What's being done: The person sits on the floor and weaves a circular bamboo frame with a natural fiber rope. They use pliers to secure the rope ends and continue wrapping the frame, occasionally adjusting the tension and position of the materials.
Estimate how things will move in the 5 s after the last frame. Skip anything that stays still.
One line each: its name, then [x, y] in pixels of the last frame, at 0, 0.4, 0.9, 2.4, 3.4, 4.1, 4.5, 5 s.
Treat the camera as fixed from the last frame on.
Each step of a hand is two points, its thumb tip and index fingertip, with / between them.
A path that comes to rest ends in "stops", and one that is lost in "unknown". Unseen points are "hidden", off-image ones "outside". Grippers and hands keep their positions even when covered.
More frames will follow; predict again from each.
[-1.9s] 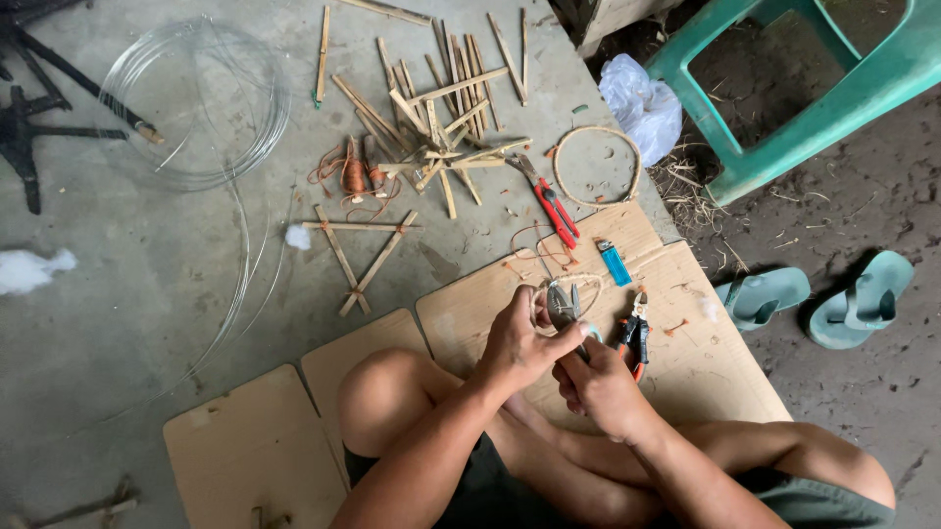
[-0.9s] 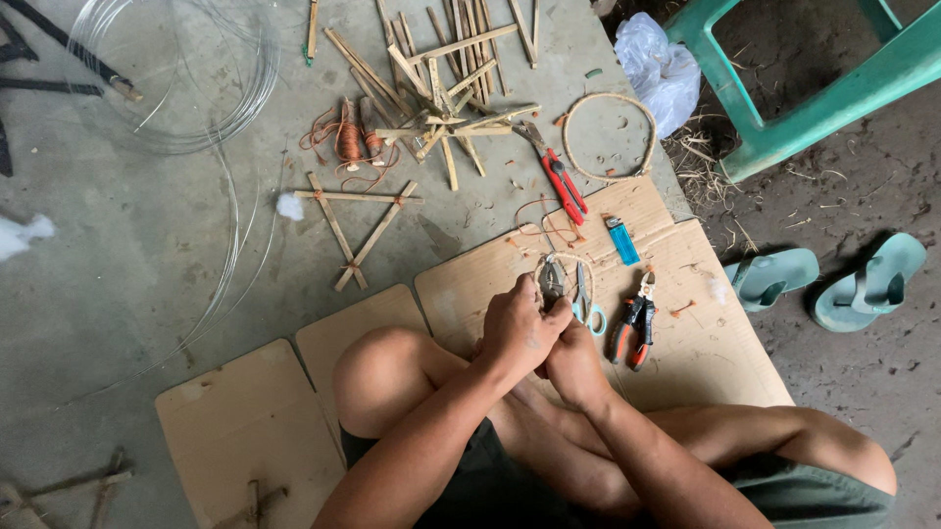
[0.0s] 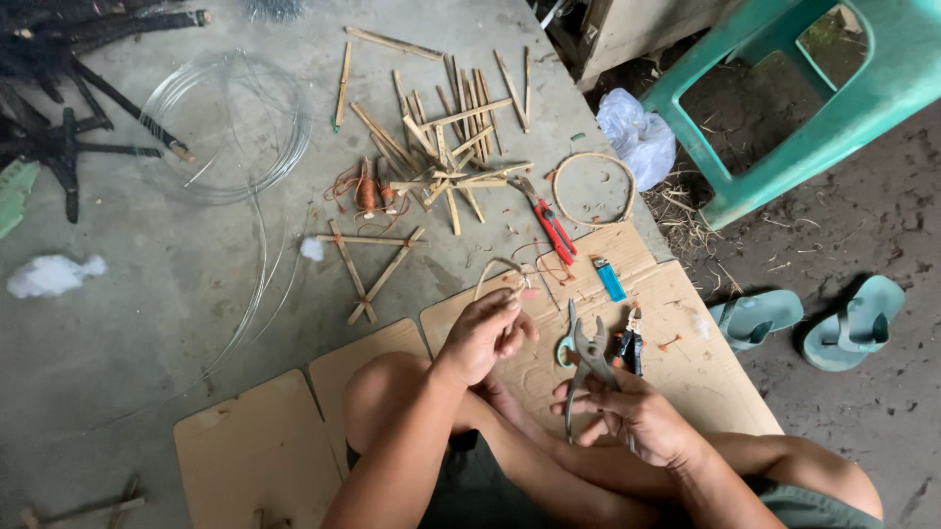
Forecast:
large twine-wrapped hoop with loose rope end: [503, 291] [510, 316] [500, 323] [532, 373] [539, 401] [538, 398] [538, 395] [524, 366]
gray metal slip-joint pliers: [591, 367] [609, 359] [613, 373] [620, 408] [620, 409] [620, 411] [615, 411] [596, 387]
left hand: [512, 305]/[533, 299] [518, 344]/[539, 279] [563, 371]/[593, 297] [590, 420]/[630, 336] [601, 437]/[640, 361] [591, 440]/[636, 356] [601, 435]/[641, 357] [593, 410]/[619, 323]
right hand: [591, 395]/[567, 364] [604, 400]/[586, 358] [628, 435]/[605, 355] [608, 431]/[610, 367] [578, 404]/[590, 375] [573, 401]/[580, 394] [569, 401]/[582, 396] [574, 396]/[578, 384]

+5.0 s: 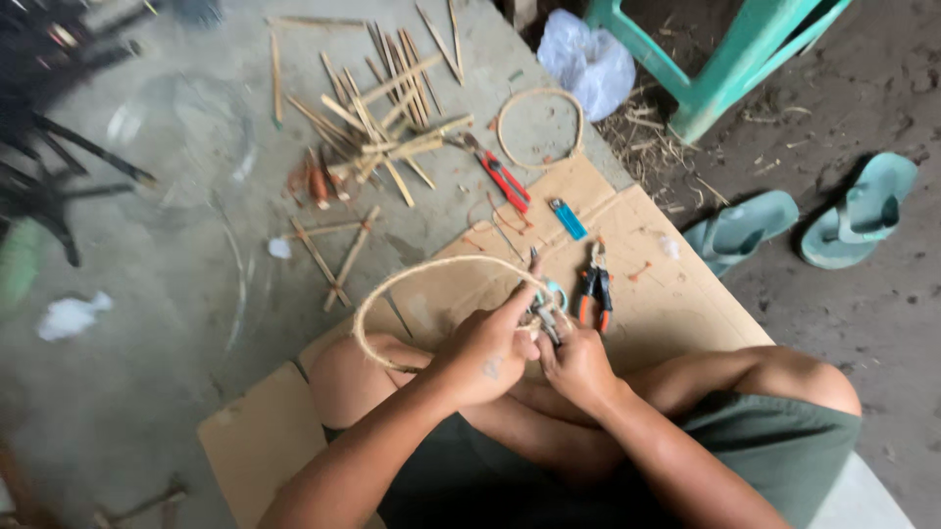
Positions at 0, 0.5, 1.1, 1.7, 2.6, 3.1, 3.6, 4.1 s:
large twine-wrapped hoop with loose rope end: [450, 314] [417, 284] [464, 265] [500, 322] [501, 362] [495, 352] [514, 270] [508, 273]
gray metal slip-joint pliers: [550, 323] [549, 320] [540, 339] [557, 344] stops
left hand: [527, 345]/[537, 255] [484, 301]/[479, 233] [469, 281]/[483, 262] [505, 321]/[509, 314] [512, 332]/[499, 280] [516, 334]/[504, 237] [505, 270]/[509, 208] [502, 275]/[489, 211]
right hand: [535, 336]/[540, 323] [562, 345]/[556, 282] [551, 352]/[543, 321] [512, 308]/[507, 293] [512, 359]/[507, 354] [527, 335]/[520, 330] [531, 272]/[533, 270] [527, 280]/[527, 275]

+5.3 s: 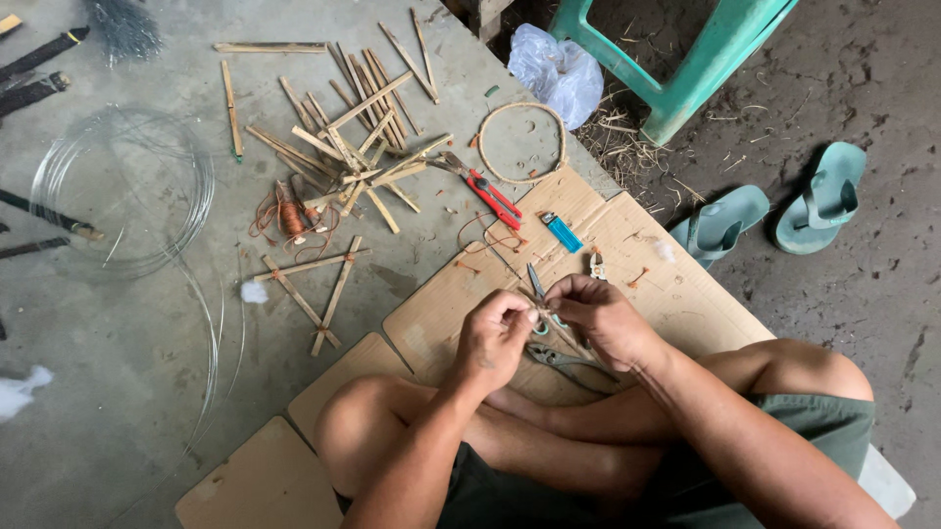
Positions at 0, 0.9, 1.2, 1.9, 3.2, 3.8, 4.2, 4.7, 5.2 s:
large twine-wrapped hoop with loose rope end: [550, 323] [542, 329] [543, 334] [521, 328] [519, 300] [525, 320] [546, 328] [539, 320] [518, 286]
left hand: [535, 313]/[530, 315] [536, 320]/[533, 312] [522, 314]/[514, 311] [505, 312]/[504, 315] [517, 314]/[517, 298] [522, 320]/[527, 291] [522, 304]/[525, 295] [527, 310]/[522, 280] [516, 289]/[504, 261]
right hand: [555, 309]/[551, 303] [541, 318]/[537, 311] [543, 322]/[545, 312] [525, 306]/[535, 305] [530, 311]/[526, 303] [540, 349]/[536, 345] [543, 318]/[549, 314] [542, 302]/[541, 296] [532, 305]/[529, 295]

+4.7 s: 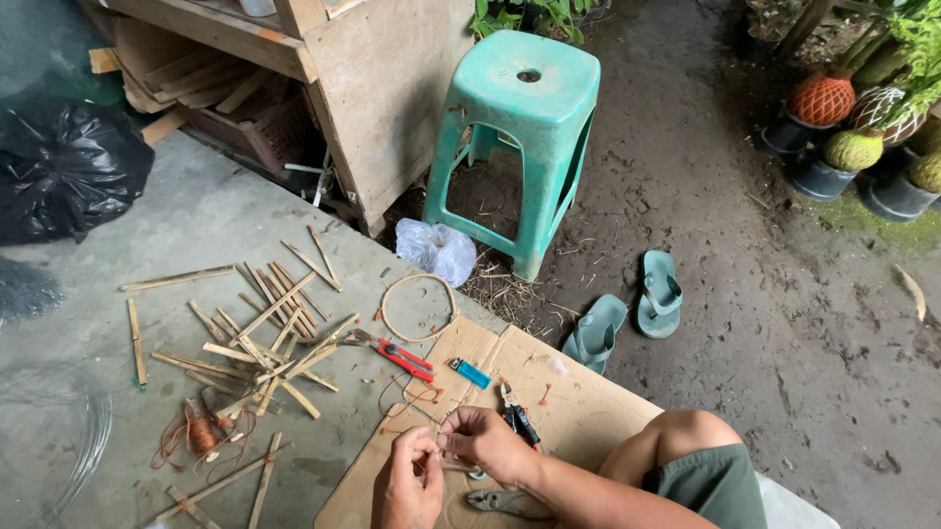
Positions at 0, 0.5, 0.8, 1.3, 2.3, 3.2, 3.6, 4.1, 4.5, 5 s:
large twine-wrapped hoop with loose rope end: [447, 461] [420, 434] [423, 436] [444, 448] [446, 458] [427, 453] [442, 446] stops
left hand: [434, 455]/[421, 427] [423, 437]/[405, 414] [422, 438]/[414, 418] [432, 439]/[426, 434] [432, 442]/[425, 446] [396, 434]/[388, 426] [439, 452]/[436, 432] [434, 438]/[427, 432] [446, 434]/[445, 441] [451, 437]/[452, 456]
right hand: [444, 443]/[442, 437] [433, 449]/[426, 440] [433, 449]/[437, 444] [442, 429]/[442, 431] [443, 440]/[443, 437] [448, 452]/[440, 433] [457, 439]/[447, 420] [462, 406]/[452, 396] [457, 403]/[448, 399] [456, 403]/[452, 411]

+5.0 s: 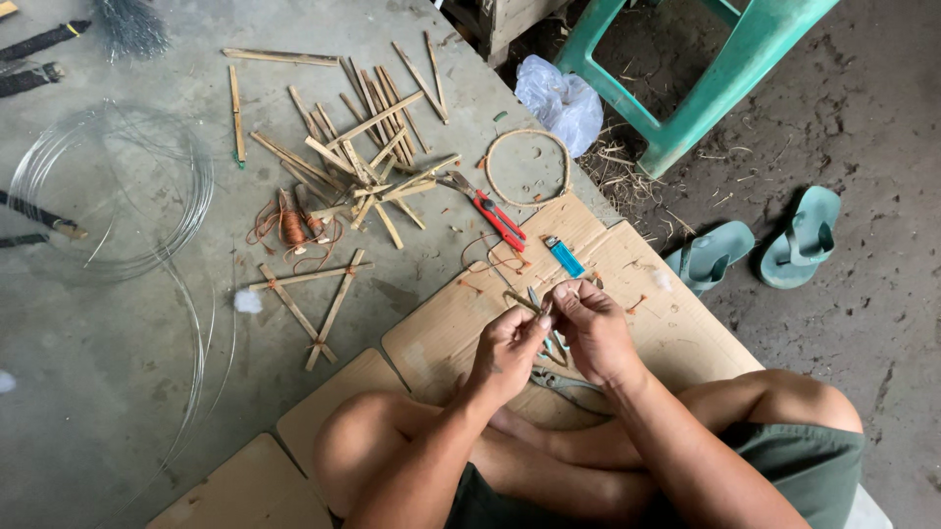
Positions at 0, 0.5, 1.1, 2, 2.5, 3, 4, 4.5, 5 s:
large twine-wrapped hoop with loose rope end: [541, 326] [515, 329] [514, 309] [543, 321] [566, 292] [561, 297] [596, 350] [607, 361] [629, 362]
left hand: [547, 321]/[541, 339] [538, 321]/[527, 342] [497, 303]/[518, 297] [524, 321]/[528, 317] [468, 324]/[477, 309] [530, 301]/[537, 331] [550, 383]/[540, 421] [574, 350]/[600, 372] [621, 402]/[617, 442]
right hand: [564, 290]/[557, 297] [542, 289]/[542, 298] [542, 284]/[535, 291] [586, 307]/[561, 319] [630, 295]/[608, 290] [590, 268]/[585, 284] [637, 316]/[648, 332] [613, 291]/[613, 279] [624, 281]/[618, 252]

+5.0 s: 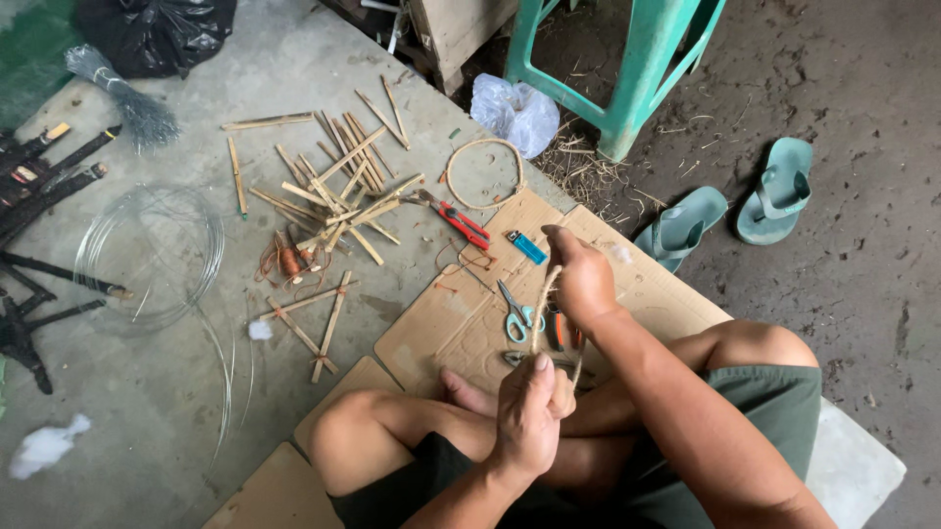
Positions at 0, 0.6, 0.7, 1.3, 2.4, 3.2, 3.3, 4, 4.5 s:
large twine-wrapped hoop with loose rope end: [559, 326] [545, 346] [548, 345] [553, 322] [562, 321] [545, 339] [529, 321] [534, 320] [524, 309]
left hand: [539, 358]/[543, 396] [495, 340]/[514, 350] [501, 324]/[501, 360] [531, 352]/[538, 390] [553, 346]/[547, 380] [470, 329]/[499, 358] [461, 319]/[479, 353] [482, 351]/[503, 383] [464, 342]/[498, 374]
right hand: [557, 256]/[548, 231] [547, 275]/[536, 251] [534, 265]/[535, 236] [557, 263]/[565, 243] [558, 255]/[557, 240] [537, 268]/[532, 242] [535, 260]/[544, 220] [549, 260]/[551, 242] [537, 254]/[568, 235]

